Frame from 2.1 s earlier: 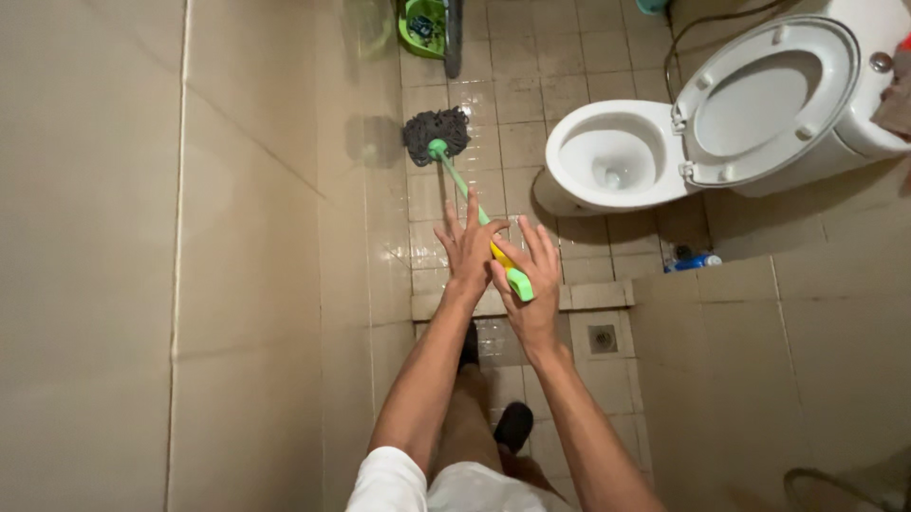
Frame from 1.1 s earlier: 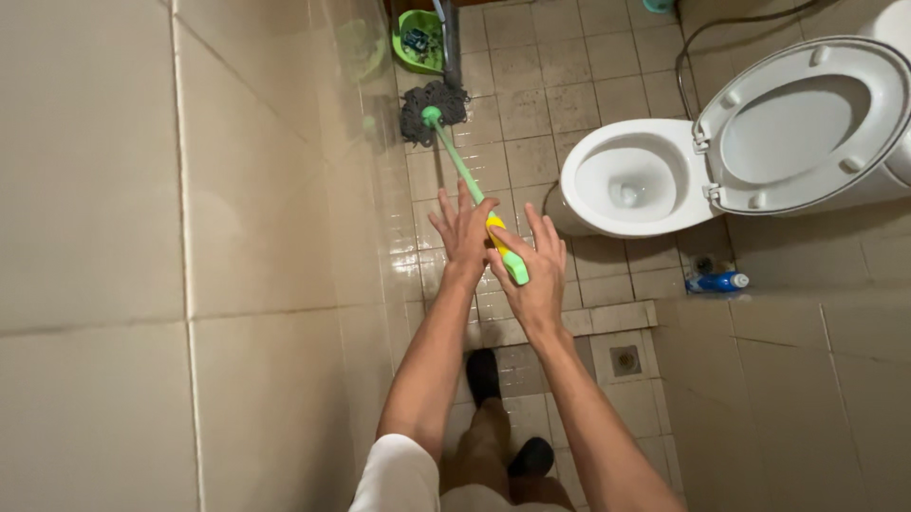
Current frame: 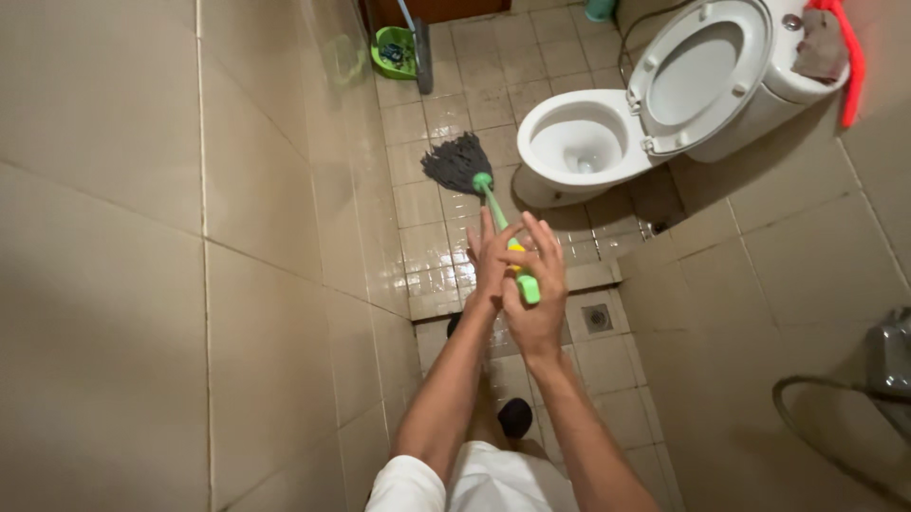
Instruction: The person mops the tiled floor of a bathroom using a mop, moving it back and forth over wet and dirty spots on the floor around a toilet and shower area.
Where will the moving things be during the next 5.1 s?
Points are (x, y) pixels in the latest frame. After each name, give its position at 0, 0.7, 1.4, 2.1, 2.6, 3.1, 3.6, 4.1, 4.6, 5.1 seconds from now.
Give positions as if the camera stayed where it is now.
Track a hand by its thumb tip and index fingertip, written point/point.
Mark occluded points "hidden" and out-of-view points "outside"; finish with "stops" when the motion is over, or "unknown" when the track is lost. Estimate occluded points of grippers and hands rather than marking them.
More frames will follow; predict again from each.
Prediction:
green mop with yellow grip and gray strings: (500, 222) (538, 247) (521, 178) (508, 84) (509, 88) (516, 164) (531, 223) (535, 196) (528, 131) (533, 75)
left hand: (529, 237)/(527, 218) (573, 279)/(581, 272) (538, 243)/(548, 225) (512, 147)/(522, 130) (529, 147)/(517, 114) (544, 205)/(529, 192) (543, 260)/(547, 244) (541, 235)/(549, 223) (537, 179)/(537, 170) (544, 128)/(544, 118)
right hand: (512, 282)/(500, 261) (584, 302)/(602, 274) (539, 252)/(548, 232) (508, 131)/(518, 115) (510, 134)/(512, 123) (512, 216)/(511, 195) (544, 281)/(547, 261) (542, 250)/(550, 235) (525, 168)/(531, 157) (534, 104)/(543, 94)

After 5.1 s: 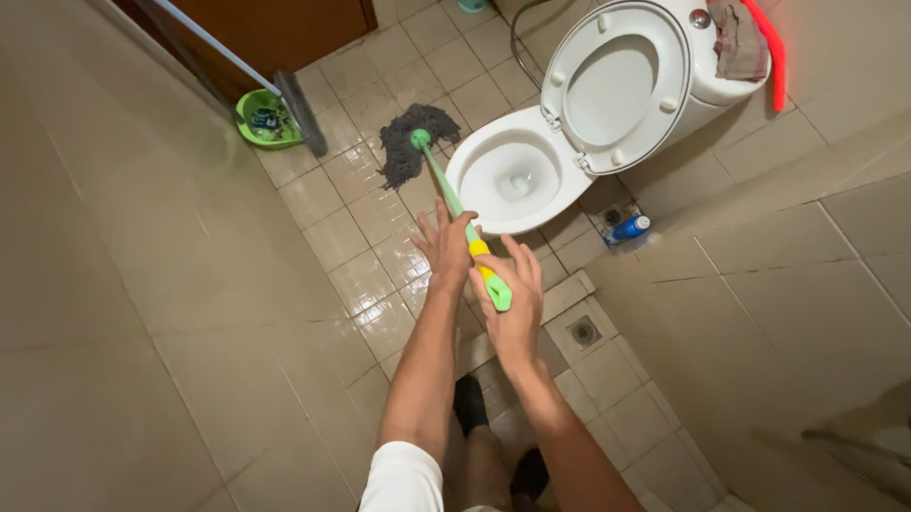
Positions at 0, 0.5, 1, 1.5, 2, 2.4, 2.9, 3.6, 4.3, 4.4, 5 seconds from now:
green mop with yellow grip and gray strings: (451, 199) (445, 207) (479, 294) (553, 422) outside (588, 480) (547, 403) (594, 344) (784, 254) (796, 250) (756, 260)
left hand: (480, 231)/(475, 216) (484, 232)/(471, 219) (525, 298)/(512, 290) (586, 400)/(583, 378) (647, 461)/(634, 448) (622, 431)/(608, 413) (561, 366)/(548, 350) (588, 317)/(579, 294) (731, 251)/(726, 222) (739, 248)/(730, 216) (694, 271)/(700, 241)
right hand: (474, 273)/(481, 256) (467, 285)/(473, 261) (533, 373)/(537, 344) (672, 506)/(678, 450) outside/(773, 461) (733, 506)/(723, 426) (658, 389)/(641, 319) (769, 317)/(744, 221) outside outside outside

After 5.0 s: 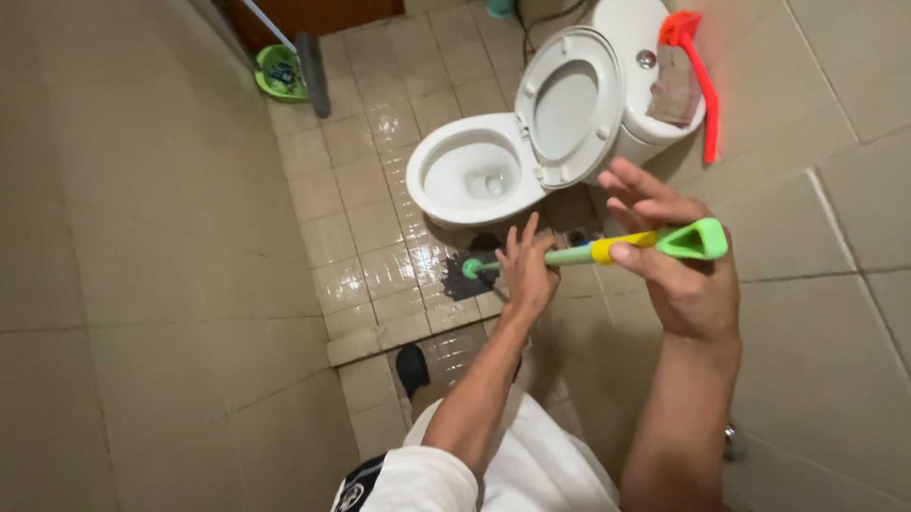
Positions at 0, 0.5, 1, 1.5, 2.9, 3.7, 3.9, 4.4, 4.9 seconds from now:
green mop with yellow grip and gray strings: (552, 257) (439, 276) (370, 291) (408, 287) (598, 281) (414, 299) (377, 302) (345, 307) (355, 311)
left hand: (550, 273)/(559, 248) (456, 288)/(465, 270) (398, 300)/(399, 279) (433, 288)/(433, 256) (585, 290)/(599, 254) (438, 306)/(445, 270) (404, 310)/(409, 274) (380, 305)/(377, 285) (365, 317)/(364, 301)
right hand: (619, 256)/(645, 209) (501, 272)/(512, 221) (429, 284)/(428, 243) (475, 243)/(499, 175) (690, 300)/(713, 254) (480, 284)/(481, 241) (427, 288)/(423, 248) (361, 291)/(368, 239) (336, 314)/(362, 278)

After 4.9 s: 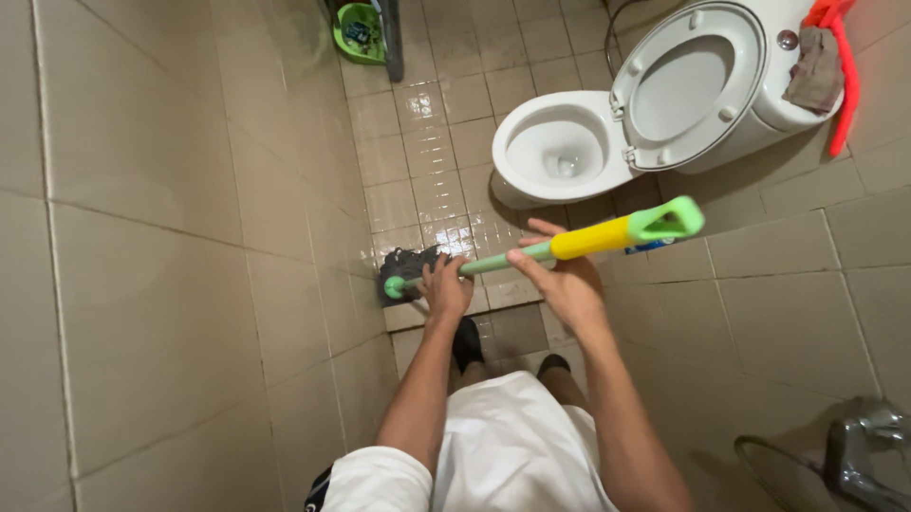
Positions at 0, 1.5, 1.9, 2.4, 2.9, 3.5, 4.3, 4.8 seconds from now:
green mop with yellow grip and gray strings: (484, 265) (737, 332) (751, 347) (669, 352) (557, 346) (536, 354) (744, 365) (869, 367)
left hand: (469, 277)/(469, 261) (681, 317)/(675, 303) (673, 329)/(679, 314) (609, 340)/(617, 319) (524, 341)/(527, 310) (512, 345)/(513, 312) (674, 341)/(672, 307) (762, 338)/(759, 284)
right hand: (510, 255)/(529, 224) outside outside outside (750, 379)/(772, 277) (714, 386)/(748, 285) outside outside

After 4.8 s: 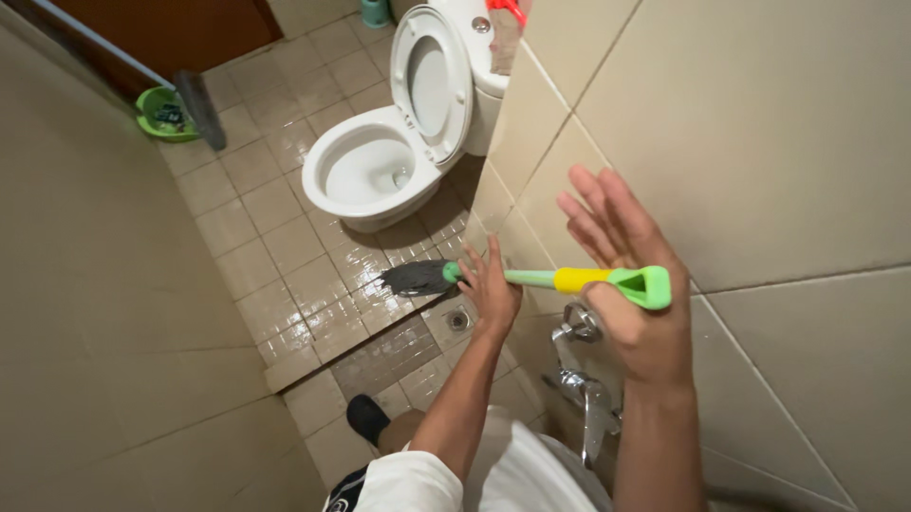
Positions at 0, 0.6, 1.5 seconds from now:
green mop with yellow grip and gray strings: (518, 277) (500, 296) (311, 358)
left hand: (514, 280)/(491, 234) (492, 303)/(493, 264) (335, 362)/(337, 329)
right hand: (599, 290)/(610, 172) (605, 293)/(618, 183) (374, 318)/(369, 239)

